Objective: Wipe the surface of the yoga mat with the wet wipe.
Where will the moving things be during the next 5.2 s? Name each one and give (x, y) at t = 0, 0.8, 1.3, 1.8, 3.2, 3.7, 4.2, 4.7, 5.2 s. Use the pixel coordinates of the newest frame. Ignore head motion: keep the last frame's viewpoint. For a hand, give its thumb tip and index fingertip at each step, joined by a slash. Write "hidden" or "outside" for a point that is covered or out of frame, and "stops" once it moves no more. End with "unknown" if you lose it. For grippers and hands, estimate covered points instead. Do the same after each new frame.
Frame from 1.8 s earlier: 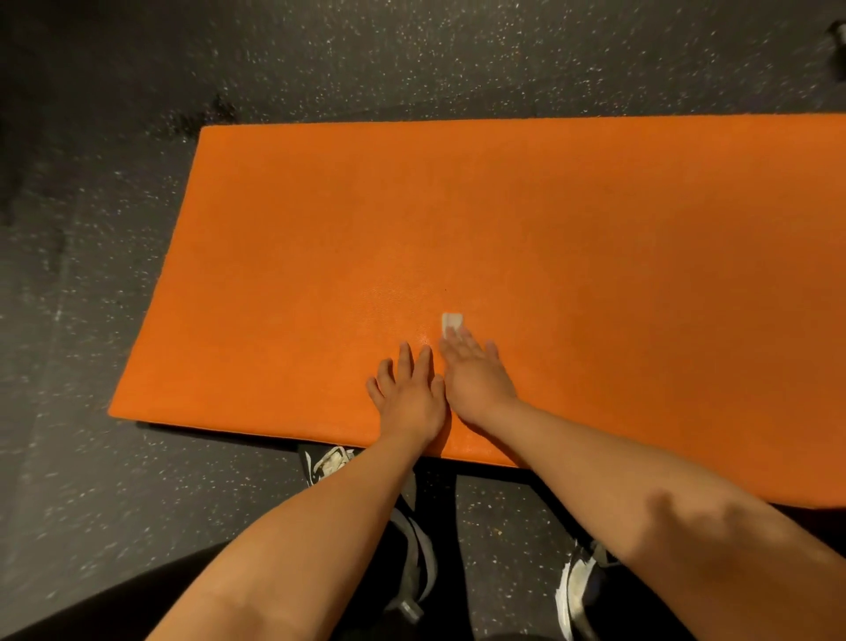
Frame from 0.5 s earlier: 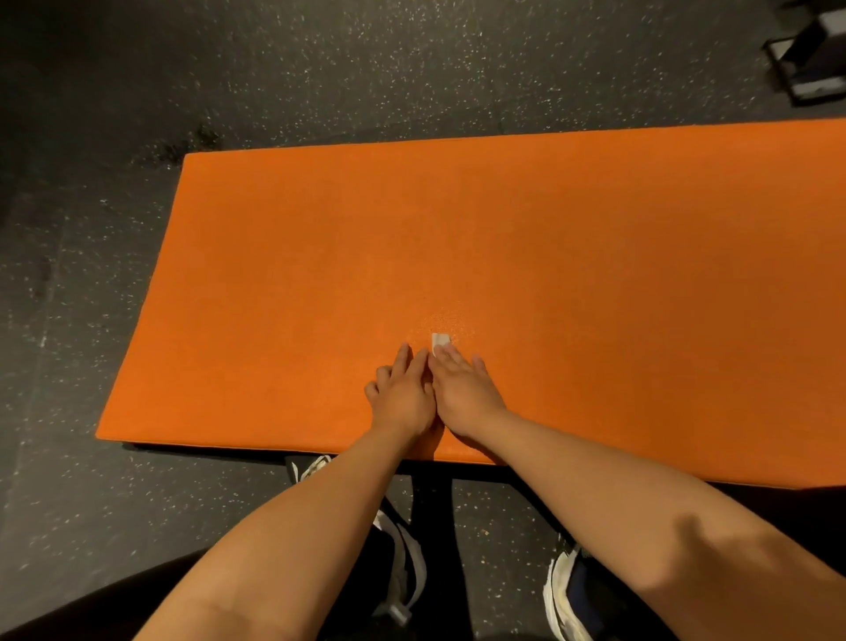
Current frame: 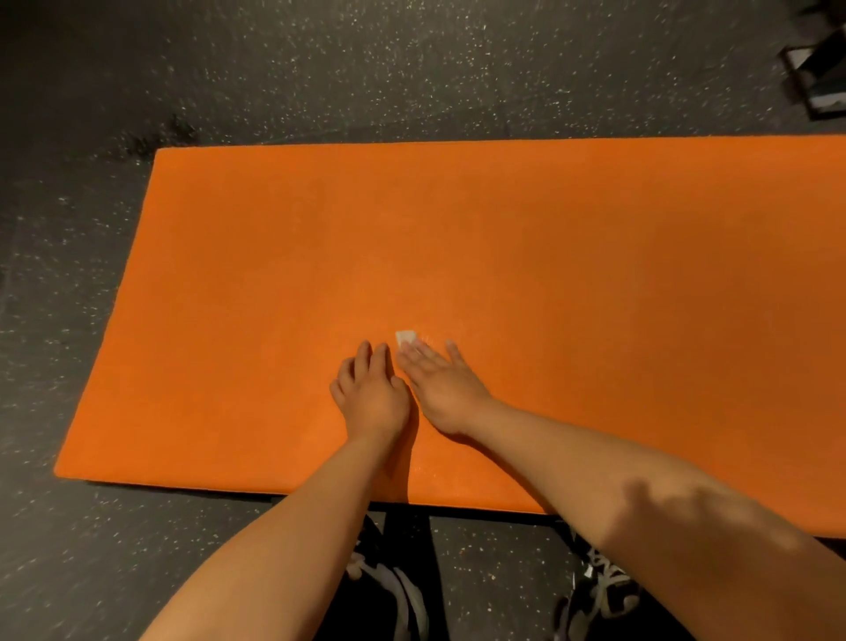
white wet wipe: (407, 342) (473, 285) (507, 279) (492, 257) (518, 216) (496, 201) (505, 188) (492, 183) (497, 161)
left hand: (390, 379)/(380, 346) (397, 373)/(379, 344) (425, 354)/(414, 324) (410, 327)/(398, 295) (427, 275)/(418, 247) (419, 265)/(408, 236) (431, 244)/(422, 215) (448, 233)/(443, 206) (443, 214)/(438, 188)
right hand: (419, 376)/(402, 343) (458, 324)/(467, 291) (481, 315)/(497, 284) (469, 289)/(483, 260) (500, 246)/(514, 216) (480, 236)/(492, 204) (491, 221)/(503, 189) (484, 212)/(490, 183) (486, 194)/(493, 162)

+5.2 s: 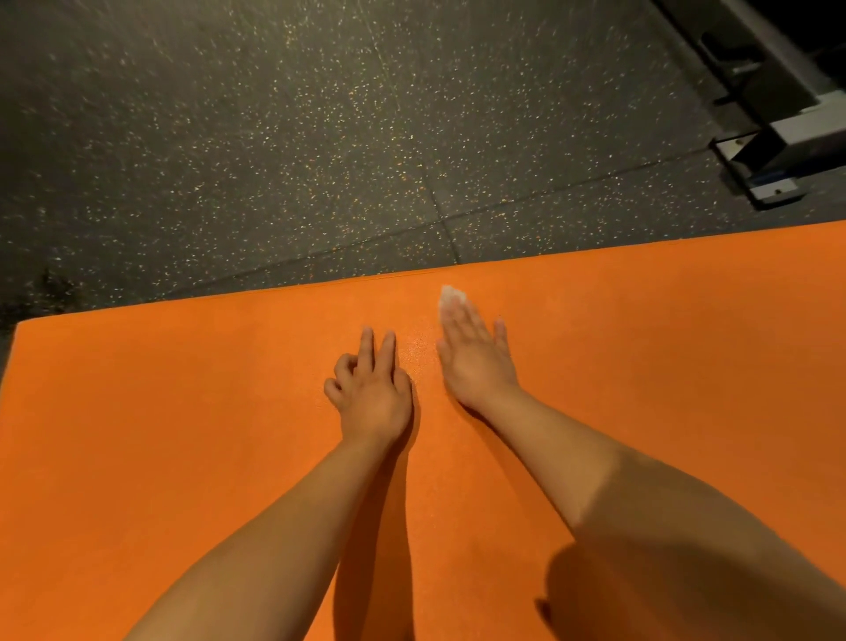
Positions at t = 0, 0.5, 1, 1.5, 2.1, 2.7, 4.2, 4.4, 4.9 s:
white wet wipe: (452, 299) (463, 268) (417, 262) (364, 338) (330, 566) outside hidden outside outside
left hand: (398, 368)/(387, 334) (398, 337)/(387, 306) (381, 349)/(368, 303) (363, 399)/(346, 367) (344, 637)/(316, 586) outside outside outside outside
right hand: (446, 338)/(447, 299) (459, 309)/(460, 268) (407, 296)/(413, 264) (372, 383)/(357, 345) (355, 617)/(324, 570) outside outside outside outside

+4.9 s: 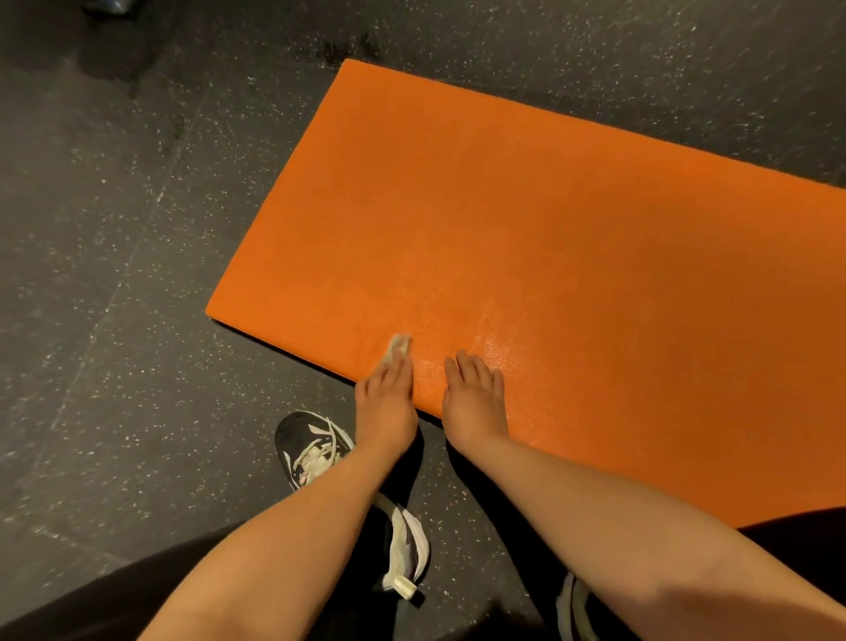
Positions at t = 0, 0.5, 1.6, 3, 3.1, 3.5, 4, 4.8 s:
white wet wipe: (398, 348) (401, 344) (401, 339) (447, 329) (449, 328) (452, 329) (412, 323) (471, 301)
left hand: (401, 395)/(403, 348) (404, 379)/(410, 342) (410, 371)/(408, 327) (457, 368)/(456, 330) (449, 364)/(455, 331) (440, 340)/(441, 314) (396, 358)/(392, 329) (418, 361)/(395, 329)
right hand: (451, 391)/(451, 350) (436, 379)/(429, 355) (458, 373)/(459, 336) (467, 365)/(477, 328) (469, 360)/(477, 327) (465, 342)/(454, 320) (406, 355)/(406, 320) (478, 343)/(472, 291)

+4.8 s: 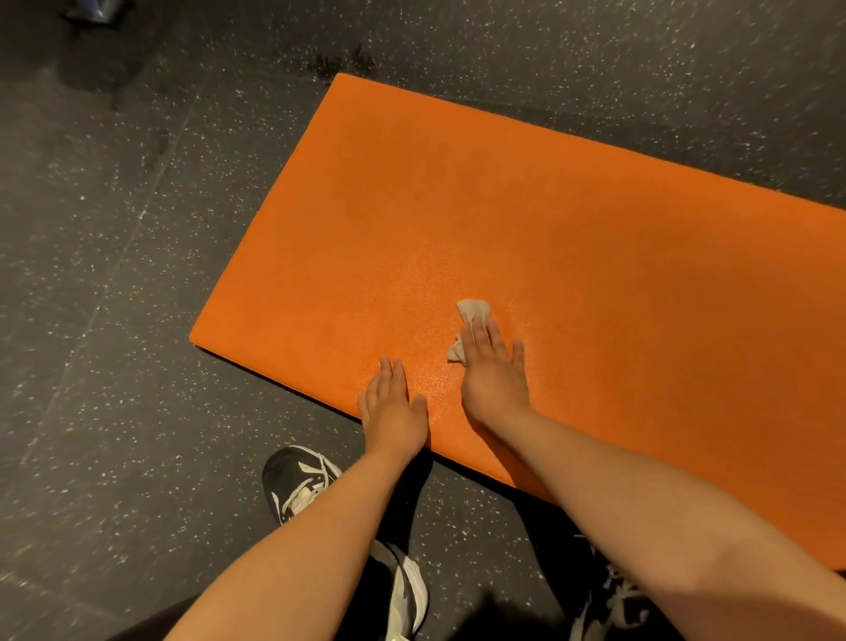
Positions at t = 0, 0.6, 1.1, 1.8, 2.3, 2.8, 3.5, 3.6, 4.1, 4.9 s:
white wet wipe: (471, 328) (471, 325) (421, 316) (438, 328) (453, 294) (461, 293) (491, 267) (449, 275) (441, 271) (500, 224)
left hand: (415, 392)/(390, 357) (411, 378)/(398, 339) (408, 362)/(392, 330) (430, 352)/(421, 319) (446, 328)/(437, 295) (451, 332)/(440, 296) (434, 314)/(434, 286) (434, 306)/(429, 276) (435, 305)/(430, 273) (448, 274)/(439, 240)
right hand: (478, 372)/(472, 318) (461, 358)/(468, 321) (433, 353)/(419, 307) (450, 355)/(436, 321) (462, 325)/(456, 290) (472, 320)/(465, 285) (485, 300)/(491, 260) (455, 306)/(450, 268) (451, 302)/(442, 266) (495, 251)/(503, 216)

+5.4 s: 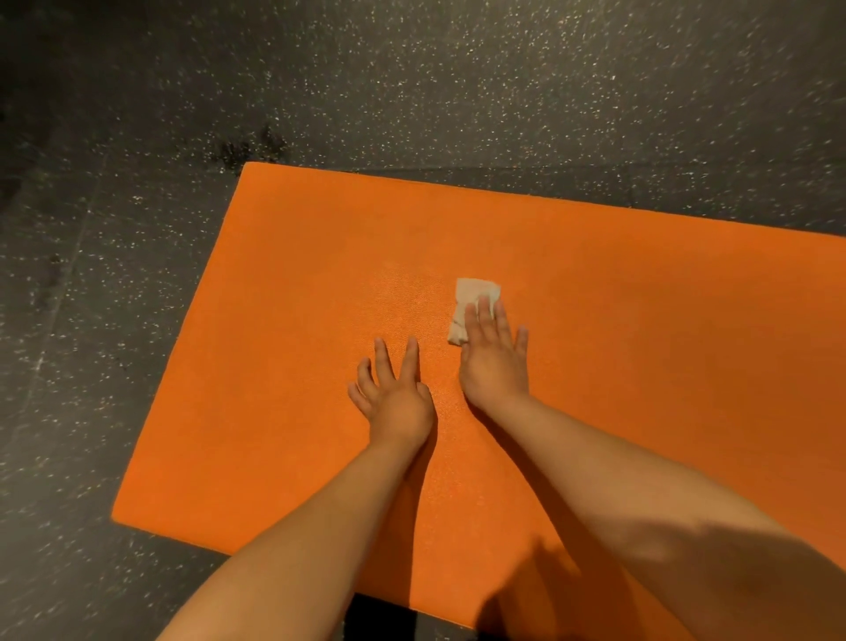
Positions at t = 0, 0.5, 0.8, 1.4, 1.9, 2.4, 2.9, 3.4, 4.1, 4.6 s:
white wet wipe: (475, 308) (473, 302) (490, 294) (465, 285) (478, 259) (466, 255) (461, 229) (478, 206) (402, 355) (383, 514)
left hand: (414, 384)/(409, 338) (433, 358)/(422, 320) (434, 358)/(423, 321) (430, 353)/(422, 320) (430, 322)/(421, 294) (443, 304)/(437, 272) (450, 282)/(441, 251) (450, 291)/(431, 251) (392, 413)/(376, 379) (373, 545)/(360, 505)
right hand: (471, 344)/(475, 301) (468, 335)/(471, 295) (492, 328)/(491, 288) (461, 316)/(459, 280) (478, 292)/(476, 252) (469, 284)/(469, 246) (461, 262)/(462, 222) (472, 241)/(471, 201) (402, 393)/(392, 354) (396, 549)/(369, 504)

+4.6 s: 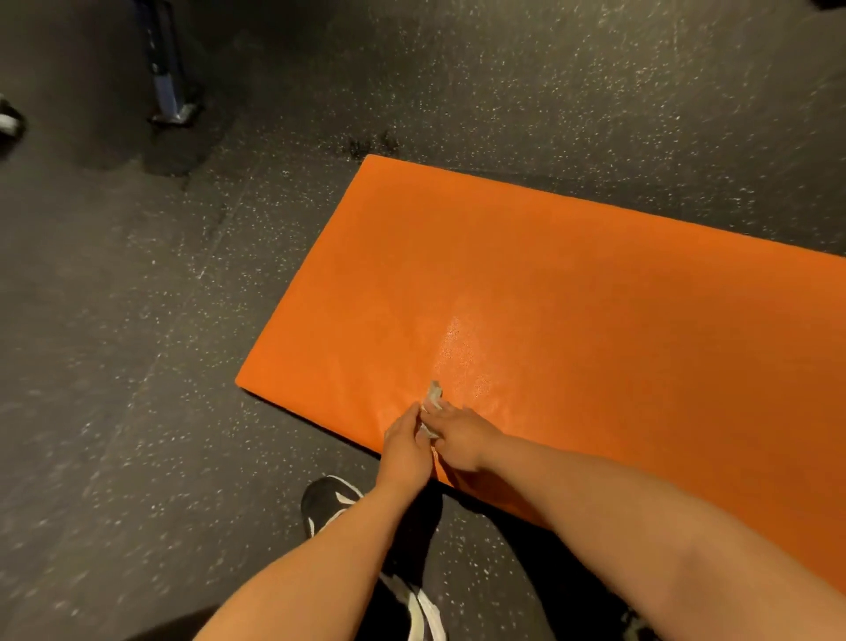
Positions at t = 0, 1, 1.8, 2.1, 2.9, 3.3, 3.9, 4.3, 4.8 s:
white wet wipe: (431, 410) (415, 459) (396, 440) (384, 424) (327, 415) (323, 404) (353, 378) (323, 400) (316, 400)
left hand: (421, 426)/(414, 402) (401, 456)/(400, 430) (370, 449)/(366, 428) (349, 439)/(343, 419) (337, 443)/(326, 419) (333, 440)/(324, 416) (341, 439)/(328, 416) (320, 436)/(309, 411) (329, 432)/(307, 405)
right hand: (437, 436)/(421, 403) (422, 457)/(413, 425) (399, 418)/(402, 420) (401, 429)/(394, 405) (357, 445)/(327, 417) (351, 433)/(326, 403) (371, 419)/(359, 380) (336, 426)/(314, 405) (351, 417)/(308, 400)

